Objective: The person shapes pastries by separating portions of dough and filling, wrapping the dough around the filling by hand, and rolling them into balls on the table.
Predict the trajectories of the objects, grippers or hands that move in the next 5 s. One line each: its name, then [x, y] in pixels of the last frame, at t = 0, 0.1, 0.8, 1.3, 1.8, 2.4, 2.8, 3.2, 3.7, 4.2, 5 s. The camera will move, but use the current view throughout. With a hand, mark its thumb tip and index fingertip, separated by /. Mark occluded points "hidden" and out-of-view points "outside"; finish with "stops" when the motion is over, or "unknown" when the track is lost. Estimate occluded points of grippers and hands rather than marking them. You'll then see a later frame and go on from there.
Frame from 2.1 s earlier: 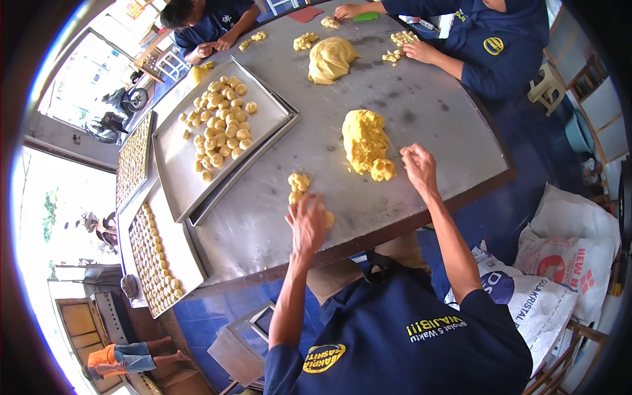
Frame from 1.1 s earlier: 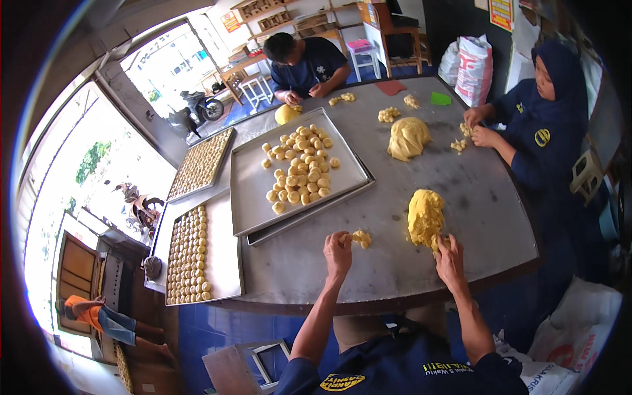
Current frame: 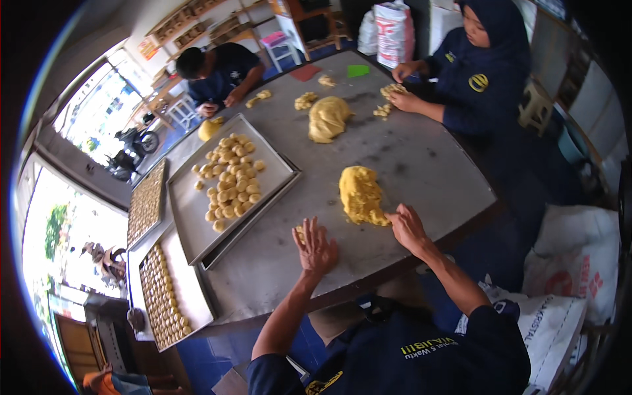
pale dough wrapper: hidden [328, 265] [333, 263] [346, 253] [342, 264] hidden hidden hidden hidden hidden hidden
small yellow filling portion: hidden [398, 216] [403, 215] [348, 251] hidden hidden hidden hidden hidden hidden hidden
left hand: [332, 236]/[322, 226] [329, 233]/[320, 222] [328, 260]/[323, 256] [343, 250]/[346, 252] [351, 260]/[343, 257] [336, 249]/[345, 256] [330, 258]/[332, 258] [316, 256]/[314, 251] [311, 245]/[307, 242] [293, 238]/[291, 225] [307, 233]/[305, 232]
right hand: [397, 221]/[390, 212] [403, 217]/[399, 202] [404, 225]/[398, 211] [352, 257]/[344, 250] [346, 260]/[340, 255] [381, 212]/[377, 199] [393, 218]/[391, 207] [386, 219]/[386, 194] [380, 220]/[380, 204] [382, 225]/[383, 204] [397, 221]/[391, 201]

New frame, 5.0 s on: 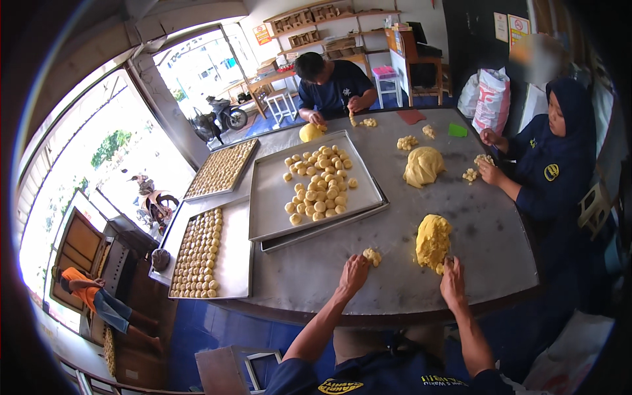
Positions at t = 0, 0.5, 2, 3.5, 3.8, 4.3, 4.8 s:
left hand: [367, 259]/[366, 257] [381, 293]/[380, 285] [379, 285]/[376, 284] [387, 283]/[389, 291] [389, 283]/[391, 280] [380, 282]/[381, 278] [381, 281]/[381, 274]
right hand: [447, 275]/[449, 256] [441, 273]/[436, 266] [432, 295]/[432, 278] [429, 234]/[442, 211] [434, 246]/[440, 237] [434, 272]/[434, 263] [440, 265]/[438, 257]

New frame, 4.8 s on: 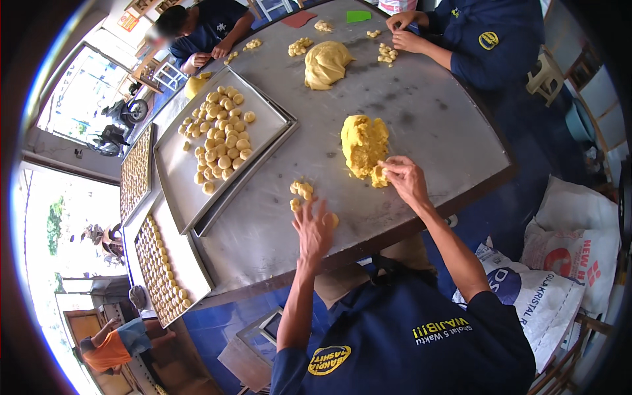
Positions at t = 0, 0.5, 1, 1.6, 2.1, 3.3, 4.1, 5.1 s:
small yellow filling portion: [380, 175] [381, 175] [391, 163] [392, 177] [394, 189] hidden hidden hidden
left hand: [326, 211]/[323, 203] [301, 208]/[298, 198] [332, 187]/[317, 181] [335, 194]/[327, 187] [328, 208]/[324, 205] [356, 216]/[349, 207] [335, 215]/[333, 211] [311, 227]/[308, 213]
right hand: [387, 169]/[382, 160] [384, 181]/[384, 161] [401, 169]/[394, 156] [396, 172]/[392, 166] [402, 200]/[392, 185] [349, 215]/[343, 196] [398, 167]/[394, 158] [390, 170]/[384, 156]

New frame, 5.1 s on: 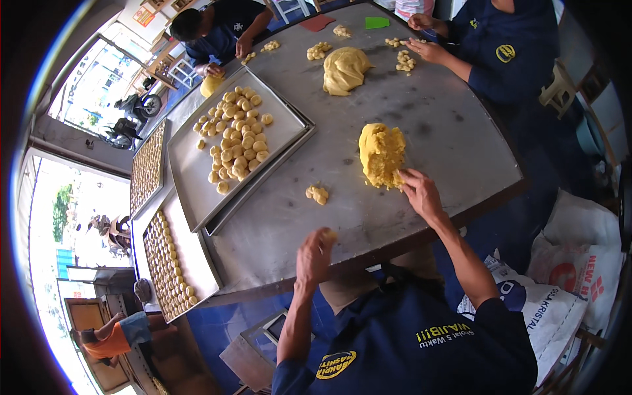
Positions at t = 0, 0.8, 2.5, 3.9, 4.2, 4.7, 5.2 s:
pale dough wrapper: [329, 236] hidden [346, 232] hidden hidden hidden hidden
small yellow filling portion: [398, 178] [405, 185] [385, 214] hidden hidden hidden hidden
left hand: [324, 235]/[322, 220] [309, 222]/[309, 209] [341, 224]/[338, 223] [353, 219]/[360, 227] [336, 221]/[343, 221] [339, 218]/[347, 219] [328, 220]/[329, 218]
right hand: [404, 181]/[399, 168] [407, 189]/[401, 172] [392, 222]/[385, 205] [389, 167]/[402, 129] [390, 162]/[391, 136] [388, 203]/[396, 179] [395, 195]/[394, 186]

